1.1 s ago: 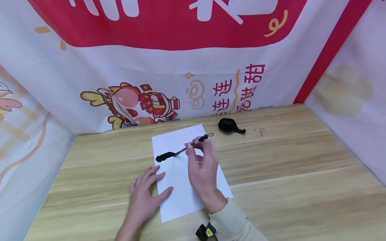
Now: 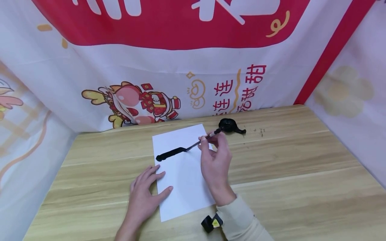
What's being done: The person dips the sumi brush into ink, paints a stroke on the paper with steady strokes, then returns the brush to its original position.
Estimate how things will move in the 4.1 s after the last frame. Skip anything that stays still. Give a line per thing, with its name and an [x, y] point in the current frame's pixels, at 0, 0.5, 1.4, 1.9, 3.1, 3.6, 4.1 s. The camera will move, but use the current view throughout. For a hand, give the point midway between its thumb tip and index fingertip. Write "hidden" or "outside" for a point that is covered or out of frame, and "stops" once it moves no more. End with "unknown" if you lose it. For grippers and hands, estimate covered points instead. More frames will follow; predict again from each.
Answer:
sumi brush with dark brown handle: [200, 142] [205, 140] [218, 136] [221, 135] [223, 134] stops
right hand: [202, 136] [207, 135] [219, 131] [221, 129] [223, 129] stops

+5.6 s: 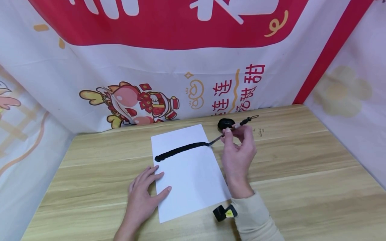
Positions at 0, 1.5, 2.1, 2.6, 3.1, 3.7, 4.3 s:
sumi brush with dark brown handle: [226, 133] [251, 125] [242, 128] [254, 125] [249, 140] [241, 155] [243, 159]
right hand: [226, 128] [254, 119] [248, 117] [253, 118] [243, 140] [239, 161] [236, 163]

